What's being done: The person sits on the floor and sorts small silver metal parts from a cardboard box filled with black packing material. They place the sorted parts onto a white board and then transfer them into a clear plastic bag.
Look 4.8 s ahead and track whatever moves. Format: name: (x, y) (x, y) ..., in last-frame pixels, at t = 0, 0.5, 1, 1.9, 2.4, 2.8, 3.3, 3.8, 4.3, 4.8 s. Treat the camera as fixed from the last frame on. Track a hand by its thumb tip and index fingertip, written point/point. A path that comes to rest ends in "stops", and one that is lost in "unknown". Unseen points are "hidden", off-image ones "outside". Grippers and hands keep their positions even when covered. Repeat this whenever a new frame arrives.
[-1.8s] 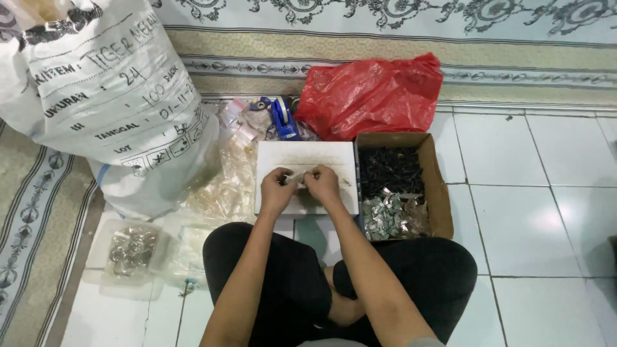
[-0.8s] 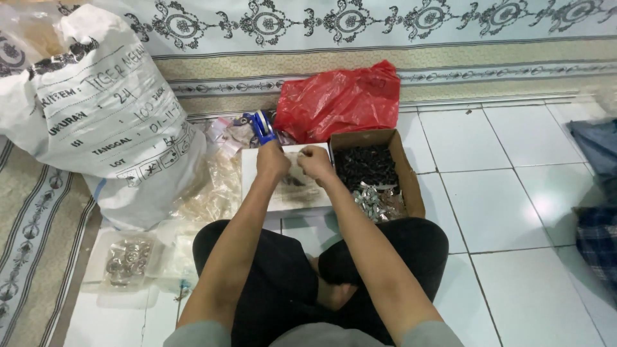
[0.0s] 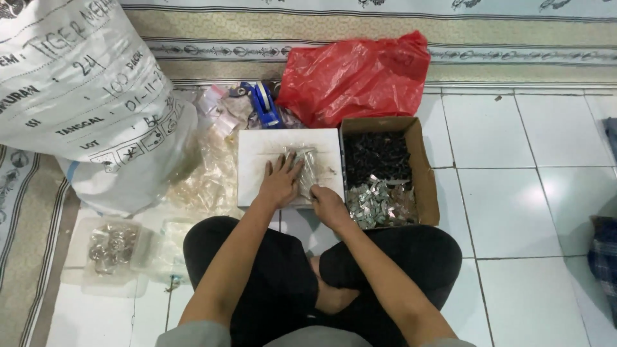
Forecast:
clear plastic bag of small silver metal parts: (304, 169) (301, 169) (298, 173) (296, 171) (295, 168) (294, 173) (298, 174) (303, 173) (304, 175) (300, 120)
left hand: (296, 183)/(303, 161) (297, 193)/(295, 195) (309, 204)/(298, 204) (295, 205)/(297, 200) (291, 206)/(290, 208) (290, 205)/(291, 215) (310, 205)/(295, 180) (300, 185)/(304, 165) (294, 206)/(289, 191) (294, 97)/(301, 91)
right hand: (315, 200)/(314, 200) (315, 195)/(314, 195) (313, 201)/(309, 196) (308, 180)/(294, 169) (296, 185)/(287, 163) (308, 181)/(299, 152) (309, 206)/(311, 200) (318, 213)/(320, 215) (318, 206)/(316, 197) (317, 105)/(309, 95)

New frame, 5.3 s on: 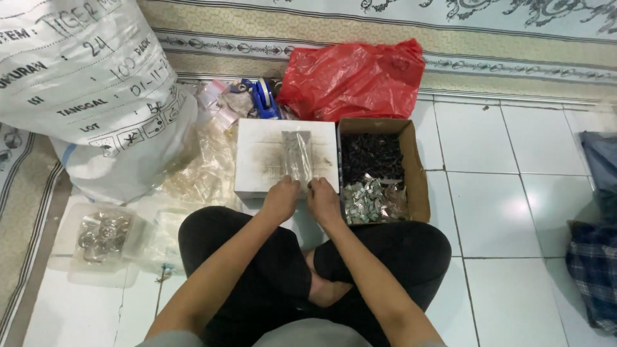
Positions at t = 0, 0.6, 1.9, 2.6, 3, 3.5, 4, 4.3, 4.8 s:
clear plastic bag of small silver metal parts: (298, 156) (298, 159) (297, 158) (298, 153) (298, 152) (296, 146) (290, 146) stops
left hand: (291, 195)/(294, 190) (287, 202)/(291, 183) (289, 182)/(289, 167) (285, 148)/(288, 150) (285, 146)/(283, 154) (305, 167)/(303, 148) (316, 173)/(309, 148) (310, 170)/(308, 147) (313, 177)/(307, 147)
right hand: (313, 191)/(310, 188) (305, 212)/(306, 185) (308, 180)/(306, 163) (311, 150)/(311, 151) (307, 149)/(313, 156) (306, 147)/(312, 155) (273, 116)/(286, 111) (256, 116)/(275, 112) (264, 101)/(276, 104)

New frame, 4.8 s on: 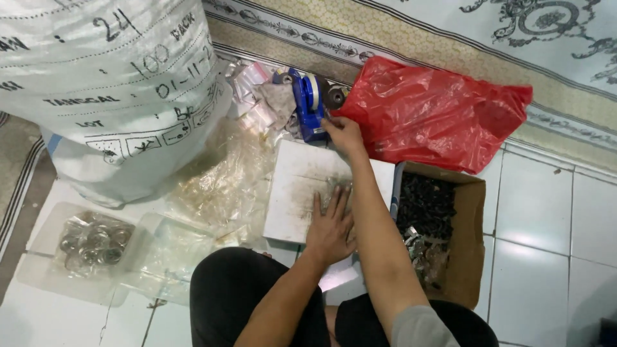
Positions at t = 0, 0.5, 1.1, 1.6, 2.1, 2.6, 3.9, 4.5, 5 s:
clear plastic bag of small silver metal parts: (337, 188) (338, 185) (337, 185) (334, 189) (327, 193) (339, 189) (344, 196) stops
left hand: (358, 235)/(362, 198) (361, 236)/(362, 199) (359, 232)/(362, 197) (361, 235)/(361, 199) (357, 238)/(358, 203) (359, 233)/(361, 198) (370, 240)/(367, 207) stops
right hand: (318, 119)/(329, 121) (321, 115)/(323, 117) (322, 126)/(326, 128) (317, 136)/(318, 134) (325, 140)/(328, 138) (328, 146)/(331, 143) (342, 187)/(345, 182) (345, 194)/(365, 184) (350, 182)/(351, 179)

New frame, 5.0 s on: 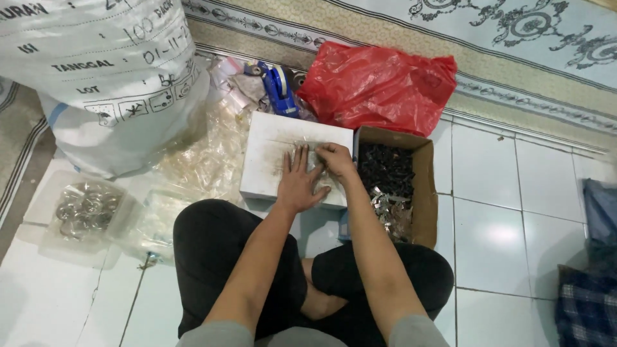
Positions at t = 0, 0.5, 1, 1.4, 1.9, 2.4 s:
left hand: (333, 188)/(325, 165) (331, 190)/(326, 162) (316, 161)/(316, 156) (313, 162)/(312, 157) (317, 154)/(311, 154) (321, 164)/(315, 154)
right hand: (316, 148)/(318, 148) (312, 151)/(320, 150) (339, 154)/(339, 151) (340, 161)/(340, 149) (326, 148)/(328, 150) (328, 155)/(333, 154)

